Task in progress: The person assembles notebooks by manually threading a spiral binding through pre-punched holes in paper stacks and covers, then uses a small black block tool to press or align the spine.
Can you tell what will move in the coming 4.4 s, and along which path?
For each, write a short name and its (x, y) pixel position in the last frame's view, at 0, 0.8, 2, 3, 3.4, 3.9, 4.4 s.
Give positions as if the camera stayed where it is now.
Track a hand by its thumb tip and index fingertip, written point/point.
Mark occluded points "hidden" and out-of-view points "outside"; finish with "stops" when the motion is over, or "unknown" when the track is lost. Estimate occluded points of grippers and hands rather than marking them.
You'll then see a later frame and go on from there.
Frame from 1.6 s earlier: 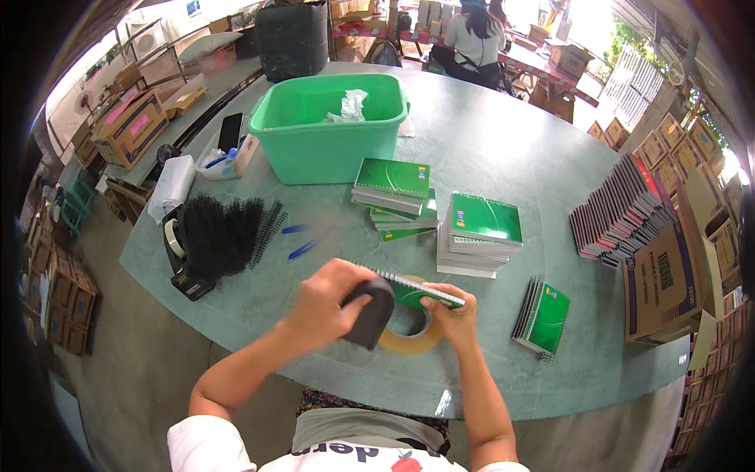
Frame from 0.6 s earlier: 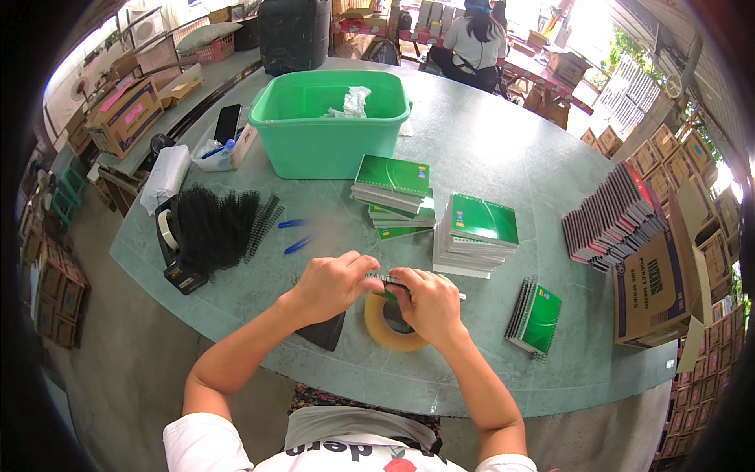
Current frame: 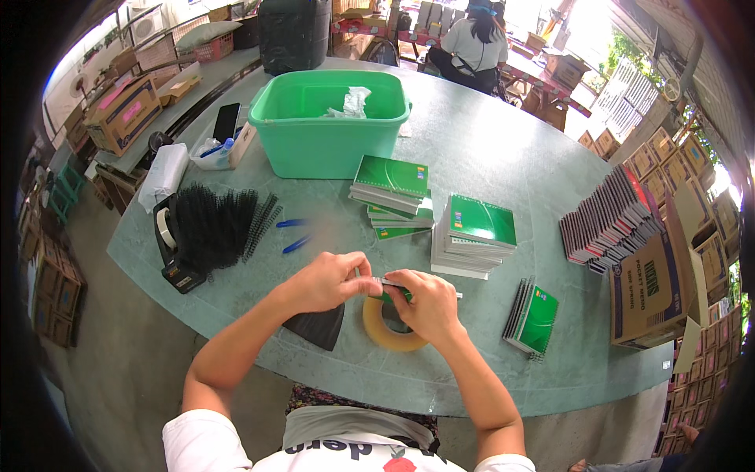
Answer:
black rounded block tool: (317, 324) (317, 324) (373, 317) (417, 296) (389, 337) (326, 312) (326, 312)
green pocket notebook: (407, 291) (400, 295) (414, 296) (426, 298) (409, 285) (422, 295) (390, 285)
black spiral binding coil: (370, 278) (354, 267) (382, 266) (393, 272) (398, 274) (397, 280) (385, 278)
left hand: (374, 276)/(361, 280) (361, 312)/(354, 301) (364, 304)/(382, 282) (408, 266)/(420, 251) (389, 316)/(398, 303) (421, 299)/(429, 286) (434, 311)/(444, 304)
right hand: (389, 289)/(393, 280) (381, 281)/(389, 278) (422, 307)/(422, 292) (417, 303)/(413, 284) (420, 296)/(416, 279) (419, 304)/(414, 295) (422, 311)/(417, 314)

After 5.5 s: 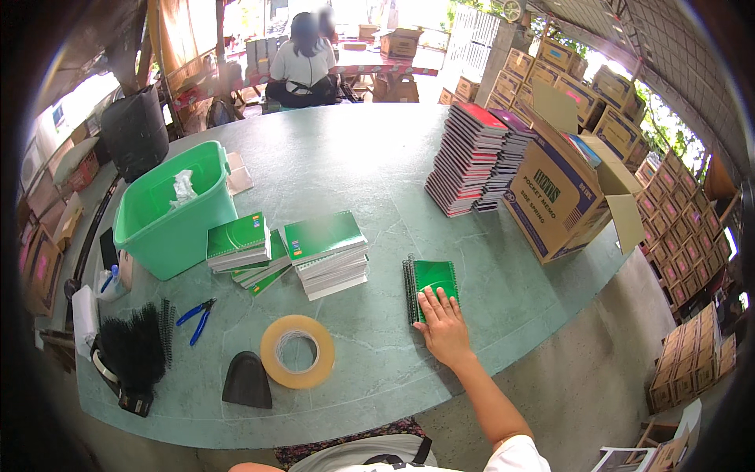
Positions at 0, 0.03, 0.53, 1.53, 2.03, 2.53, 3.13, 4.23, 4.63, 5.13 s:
green pocket notebook: (323, 236) (323, 236) (331, 231) (300, 247) (296, 322) (300, 323) (299, 322) (300, 322) (301, 326) (303, 329)
black spiral binding coil: hidden hidden hidden hidden hidden (163, 328) (157, 337) (291, 395) (237, 346) (232, 343)
left hand: outside outside outside (278, 317)/(256, 296) (293, 335)/(283, 322) (183, 352)/(177, 345) (149, 317)/(144, 309) (289, 402)/(291, 386) (254, 342)/(246, 334) (245, 342)/(239, 328)
right hand: (414, 324)/(422, 295) (413, 324)/(420, 296) (308, 258)/(287, 252) (319, 244)/(309, 214) (304, 331)/(303, 317) (308, 332)/(305, 318) (306, 327)/(301, 311) (304, 326)/(300, 312) (308, 330)/(301, 317) (310, 333)/(303, 319)

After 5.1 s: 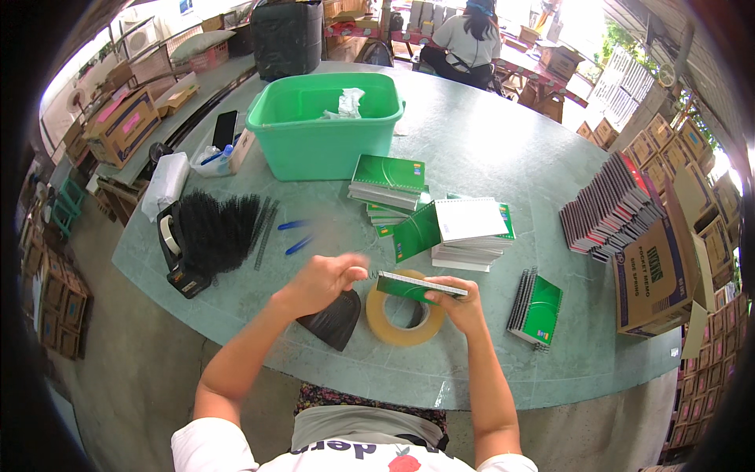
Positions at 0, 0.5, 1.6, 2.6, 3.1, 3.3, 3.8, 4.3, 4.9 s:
black rounded block tool: (333, 317) (333, 317) (377, 271) (336, 338) (336, 338) (324, 326) (390, 287) (331, 325) (337, 329)
green pocket notebook: (419, 288) (414, 285) (418, 289) (412, 291) (413, 284) (411, 285) (418, 289) (407, 281) (403, 287)
black spiral binding coil: (348, 271) (335, 264) (385, 272) (350, 277) (368, 259) (388, 259) (400, 278) (374, 256) (342, 266)
left hand: (362, 276)/(365, 260) (359, 310)/(361, 292) (362, 260)/(369, 237) (374, 284)/(375, 273) (381, 298)/(372, 283) (328, 309)/(328, 289) (371, 279)/(383, 261) (332, 306)/(333, 292) (382, 279)/(383, 270)
right hand: (425, 294)/(424, 279) (419, 291)/(418, 275) (415, 296)/(412, 281) (415, 298)/(413, 284) (419, 296)/(418, 277) (416, 293)/(418, 274) (420, 291)/(418, 279) (423, 291)/(420, 268) (400, 282)/(401, 274)

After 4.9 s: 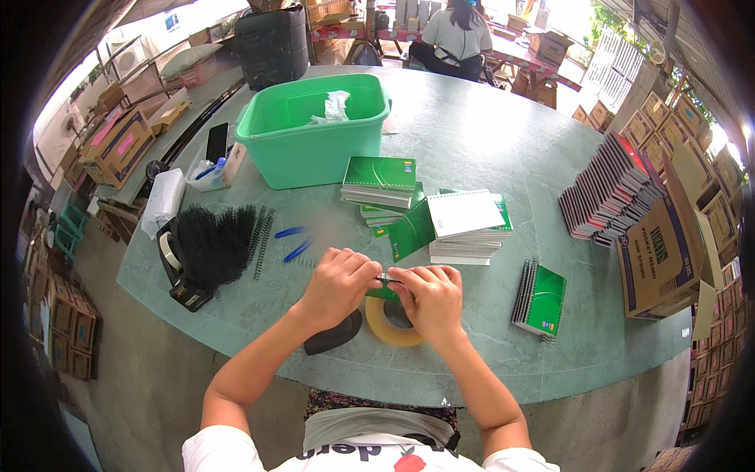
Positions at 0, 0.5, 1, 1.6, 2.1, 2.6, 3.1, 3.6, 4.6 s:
black rounded block tool: (336, 333) (336, 333) (336, 325) (334, 328) (329, 335) (329, 335) (352, 326) (385, 315) (391, 321)
green pocket notebook: (399, 287) (393, 289) (396, 286) (397, 291) (399, 287) (396, 291) (399, 290) (416, 288) (408, 284)
black spiral binding coil: (336, 270) (354, 279) (336, 278) (337, 286) (358, 279) (344, 268) (349, 273) (392, 270) (389, 273)
left hand: (377, 281)/(378, 271) (381, 282)/(371, 276) (336, 322)/(329, 315) (327, 319)/(324, 303) (358, 288)/(354, 274) (364, 322)/(360, 308) (340, 316)/(342, 285) (372, 297)/(387, 274) (384, 308)/(392, 279)
right hand: (395, 282)/(396, 274) (389, 285)/(390, 276) (380, 280)/(384, 269) (374, 285)/(379, 270) (389, 288)/(396, 283) (387, 282)/(392, 272) (389, 285)/(396, 281) (417, 291)/(416, 278) (416, 296)/(409, 279)

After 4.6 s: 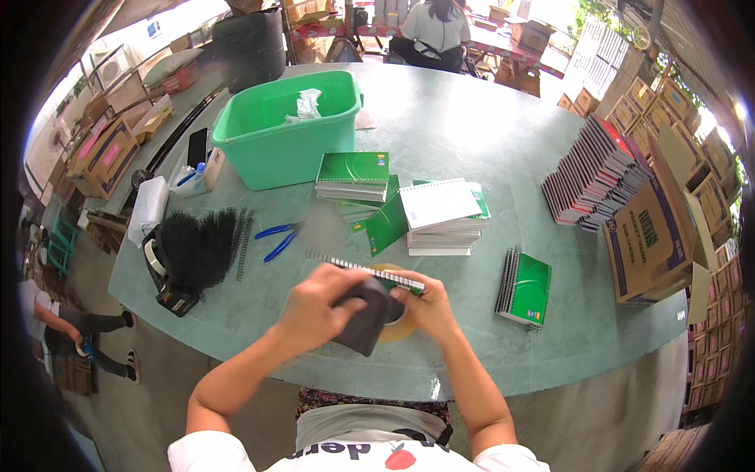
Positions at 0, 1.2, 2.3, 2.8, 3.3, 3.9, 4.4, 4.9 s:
black rounded block tool: (365, 316) (313, 322) stops
green pocket notebook: (381, 278) (398, 292) (373, 281) (419, 280) (526, 284) stops
loose green notebook cover: (387, 225) (387, 225) (387, 225) (387, 225) (387, 225) (387, 225) (456, 193) (419, 181)
black spiral binding coil: (361, 268) (375, 278) (373, 270) (418, 276) (510, 279) stops
left hand: (359, 304)/(364, 274) (407, 292)/(406, 274) (418, 302)/(423, 292) (391, 290)/(393, 277) (446, 330)/(458, 312) (430, 345)/(440, 332) (398, 340)/(402, 330) (384, 341)/(390, 330)
right hand: (393, 290)/(385, 273) (410, 297)/(408, 286) (417, 300)/(416, 292) (456, 292)/(479, 273) (544, 294)/(553, 278) (426, 249)/(412, 224) (452, 214)/(480, 196) (467, 195)/(463, 183)

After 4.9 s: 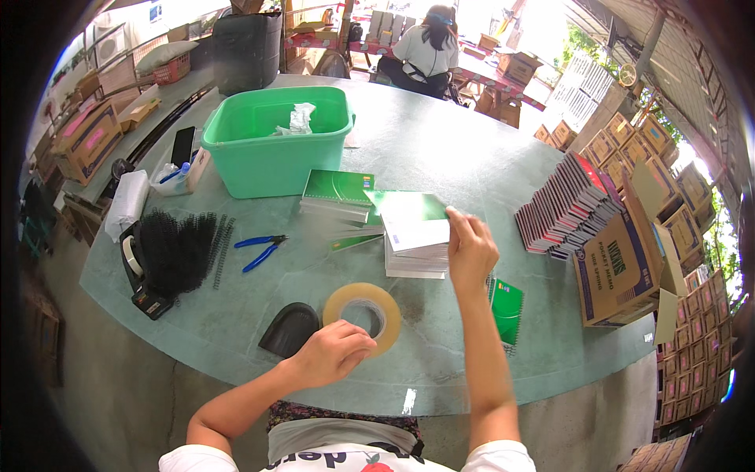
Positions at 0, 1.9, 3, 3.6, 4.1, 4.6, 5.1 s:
green pocket notebook: (419, 230) (371, 300) (371, 290) (370, 293) (356, 318) (372, 291) (367, 289)
left hand: (365, 357)/(372, 347) (353, 311)/(352, 294) (327, 292)/(323, 283) (324, 287)/(320, 274) (321, 290)/(314, 285) (324, 290)/(321, 278) (325, 287)/(318, 273)
right hand: (453, 223)/(450, 212) (358, 307)/(352, 286) (342, 287)/(343, 279) (342, 289)/(340, 285) (329, 301)/(337, 284) (364, 303)/(355, 283) (336, 284)/(340, 276)

